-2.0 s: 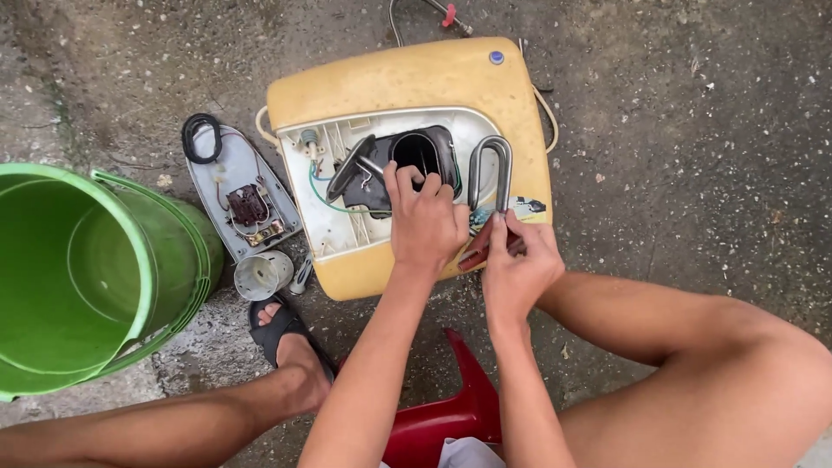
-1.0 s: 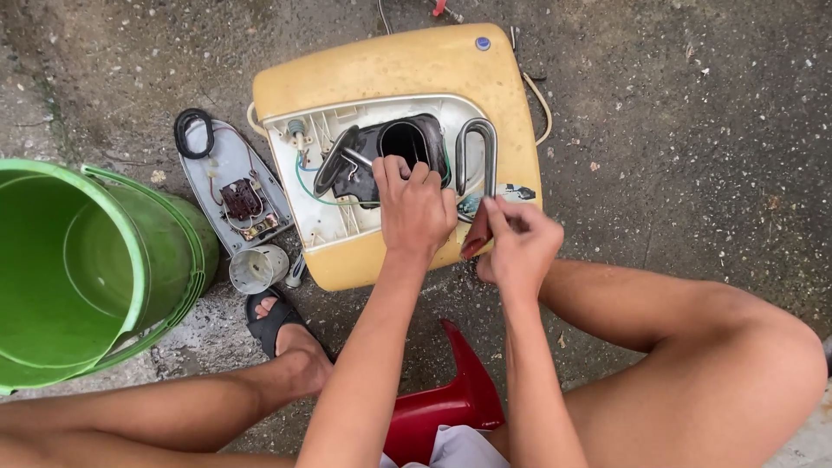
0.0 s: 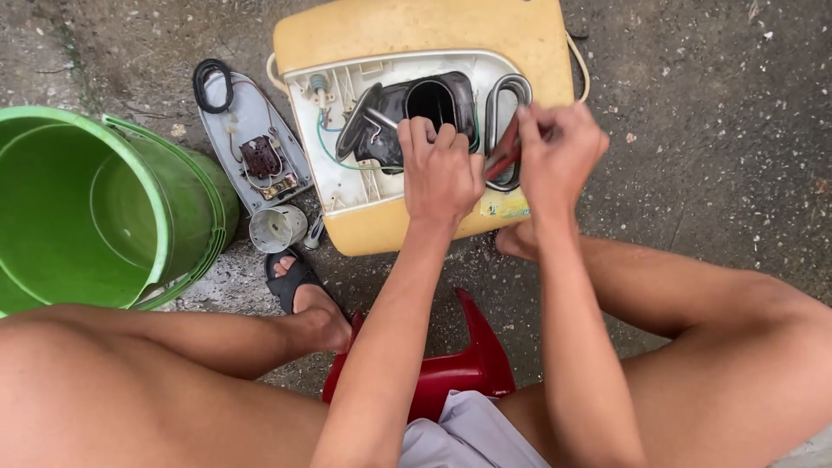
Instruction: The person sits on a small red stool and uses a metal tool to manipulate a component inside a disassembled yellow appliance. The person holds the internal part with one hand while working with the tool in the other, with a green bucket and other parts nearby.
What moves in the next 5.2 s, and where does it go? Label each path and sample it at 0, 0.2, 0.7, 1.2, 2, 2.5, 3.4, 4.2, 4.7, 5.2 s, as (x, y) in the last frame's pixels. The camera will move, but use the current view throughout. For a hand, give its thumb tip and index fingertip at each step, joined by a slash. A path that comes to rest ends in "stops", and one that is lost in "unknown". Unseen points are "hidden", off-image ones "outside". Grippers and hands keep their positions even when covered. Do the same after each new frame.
folded reddish-brown sandpaper: (506, 147) (498, 206) (511, 135) (509, 161) (533, 117) (529, 173) (535, 98) (516, 106) (510, 112) (512, 113)
right hand: (519, 111)/(526, 116) (517, 174)/(519, 178) (514, 84)/(527, 109) (522, 118)/(527, 118) (519, 87)/(527, 89) (524, 137)/(531, 149) (504, 68)/(512, 53) (499, 113)/(487, 108) (494, 118)/(487, 109) (499, 117)/(502, 116)

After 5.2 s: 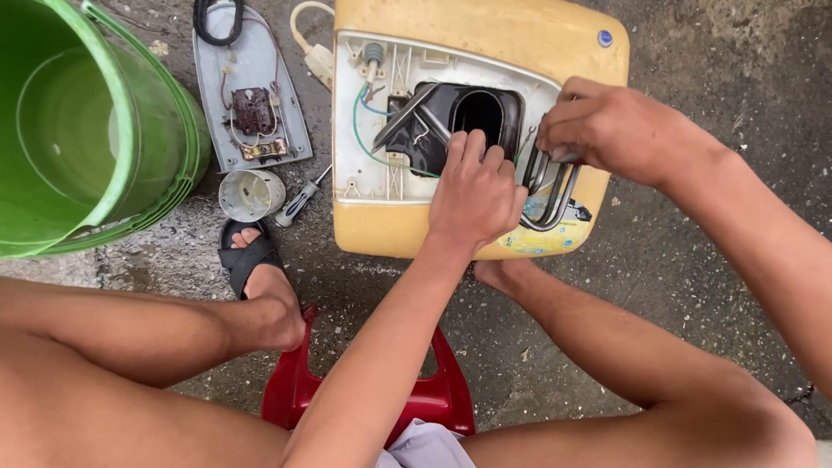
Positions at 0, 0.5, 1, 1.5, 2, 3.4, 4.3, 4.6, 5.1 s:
looped metal heating element: (533, 175) (534, 217) (531, 221) (530, 220) (531, 219) (536, 182) (533, 191) (536, 186) (538, 185)
folded reddish-brown sandpaper: (564, 155) (559, 174) (554, 192) (550, 210) (557, 195) (569, 144) (555, 165) (564, 157) (568, 154)
right hand: (550, 154)/(553, 154) (551, 199)/(541, 204) (530, 212)/(543, 213) (527, 212)/(533, 211) (534, 200)/(522, 194) (550, 134)/(552, 137) (540, 157)/(543, 158) (545, 150)/(548, 149) (545, 148)/(549, 147)

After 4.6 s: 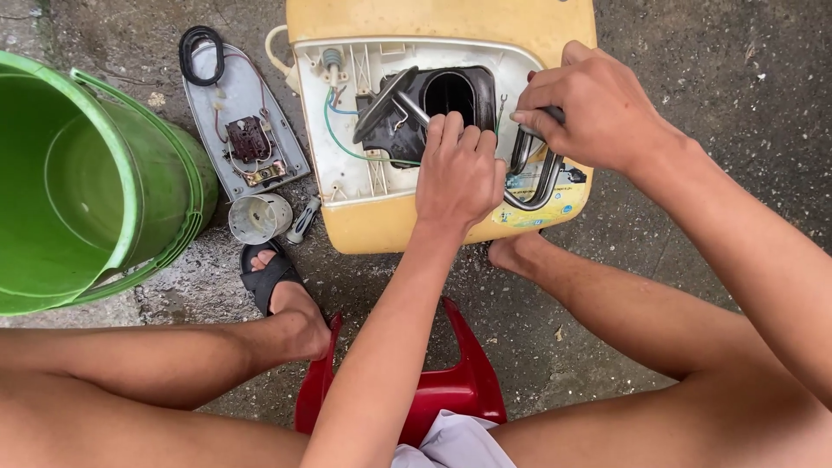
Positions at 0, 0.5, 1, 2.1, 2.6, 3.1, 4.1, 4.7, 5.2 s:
folded reddish-brown sandpaper: (543, 121) (546, 117) (605, 110) (565, 110) (567, 105) (566, 116) (546, 107) (564, 100) (555, 121)
right hand: (522, 118)/(525, 116) (521, 116)/(526, 114) (587, 78)/(584, 81) (537, 83)/(538, 85) (550, 82)/(547, 75) (565, 109)/(574, 91) (540, 117)/(519, 110) (546, 102)/(535, 91) (559, 112)/(568, 88)

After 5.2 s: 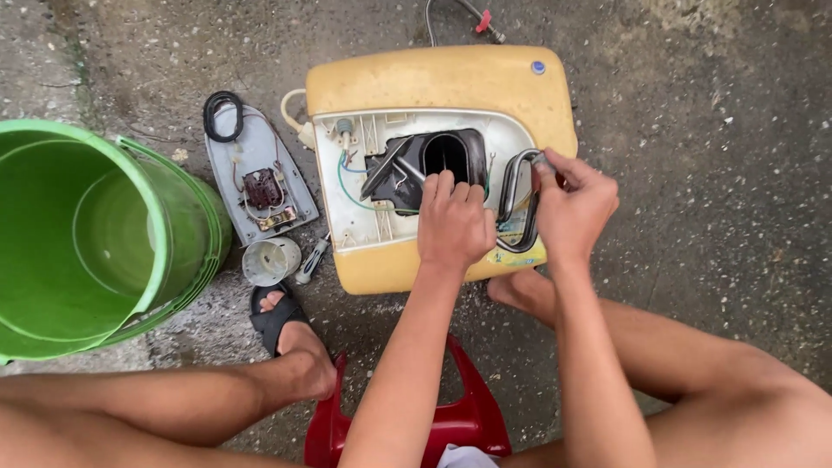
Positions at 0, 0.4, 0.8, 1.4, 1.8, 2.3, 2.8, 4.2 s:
looped metal heating element: (506, 200) (504, 200) (507, 187) (502, 189) (501, 193) (503, 192) (501, 207) (475, 209)
folded reddish-brown sandpaper: (539, 175) (518, 252) (532, 198) (529, 198) (526, 248) (532, 218) (524, 266) (534, 241)
left hand: (478, 208)/(473, 212) (477, 208)/(472, 212) (479, 198)/(474, 206) (474, 203)/(471, 210) (472, 206)/(469, 212) (474, 206)/(471, 211) (475, 201)/(482, 198) (395, 141)/(391, 152)
right hand: (542, 168)/(549, 149) (526, 239)/(541, 228) (539, 167)/(547, 155) (535, 173)/(536, 169) (528, 231)/(541, 219) (530, 193)/(536, 186) (528, 249)/(542, 237) (531, 231)/(521, 235)

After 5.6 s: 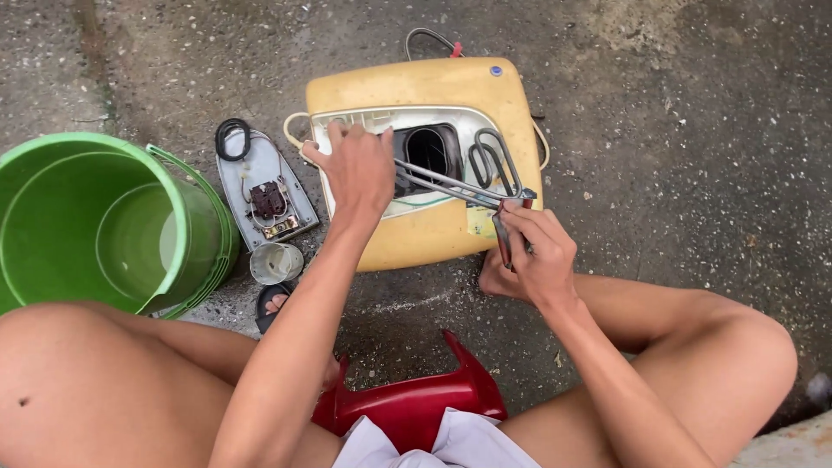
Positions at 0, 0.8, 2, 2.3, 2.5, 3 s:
looped metal heating element: (468, 190) (459, 179) stops
folded reddish-brown sandpaper: (507, 229) (461, 208) (519, 185) (463, 190) (522, 184) (532, 185)
left hand: (388, 133)/(377, 154) (384, 149)/(370, 170) stops
right hand: (508, 219)/(502, 215) (456, 206)/(451, 197) (525, 172)/(515, 164) (471, 190)/(458, 181) (542, 180)/(521, 166) (542, 167)/(538, 156)

